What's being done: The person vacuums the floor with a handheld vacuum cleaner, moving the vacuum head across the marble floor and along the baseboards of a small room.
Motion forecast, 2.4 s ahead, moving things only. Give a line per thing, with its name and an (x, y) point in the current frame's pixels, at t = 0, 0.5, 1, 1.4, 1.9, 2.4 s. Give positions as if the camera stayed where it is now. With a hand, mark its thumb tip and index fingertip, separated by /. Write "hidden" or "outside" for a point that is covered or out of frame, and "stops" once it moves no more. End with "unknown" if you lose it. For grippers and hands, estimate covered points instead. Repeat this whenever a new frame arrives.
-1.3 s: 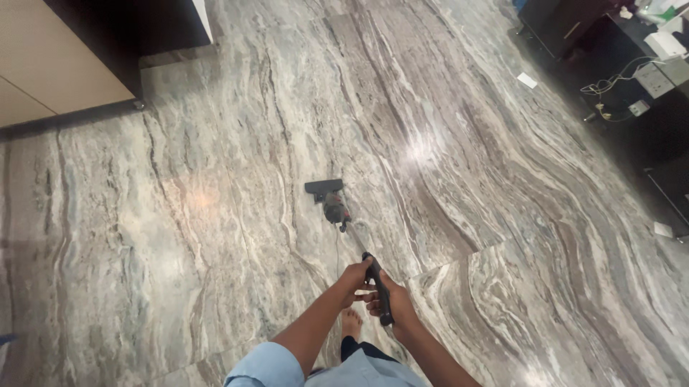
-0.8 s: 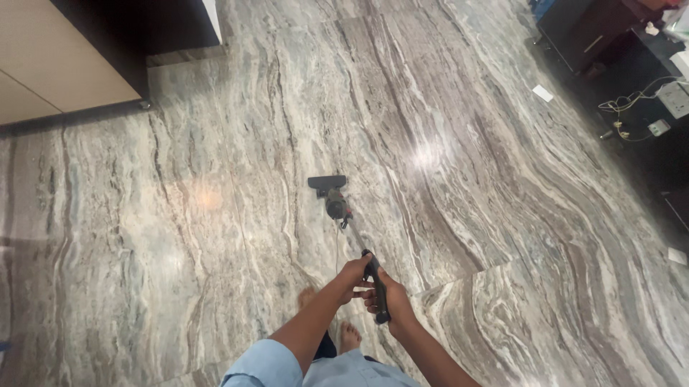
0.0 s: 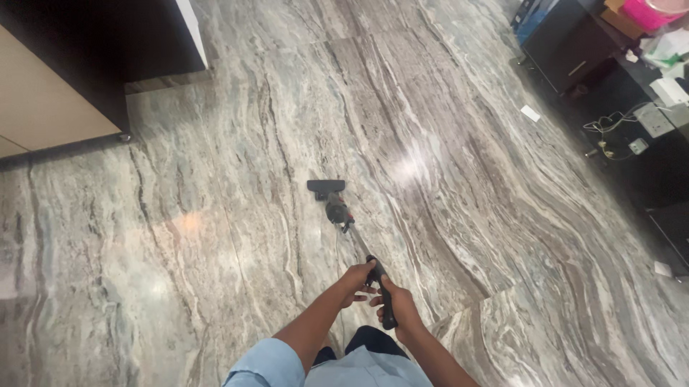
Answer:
black and grey stick vacuum cleaner: (346, 219) (344, 184) (349, 137) (347, 106) (335, 71) (325, 45)
left hand: (374, 261)/(378, 274) (370, 227)/(373, 236) (371, 167)/(374, 181) (361, 120)/(370, 139) (349, 86)/(360, 105) (335, 56)/(347, 75)
right hand: (386, 277)/(377, 292) (380, 232)/(372, 248) (381, 168)/(370, 183) (373, 126)/(364, 140) (358, 98)/(355, 108) (349, 59)/(338, 71)

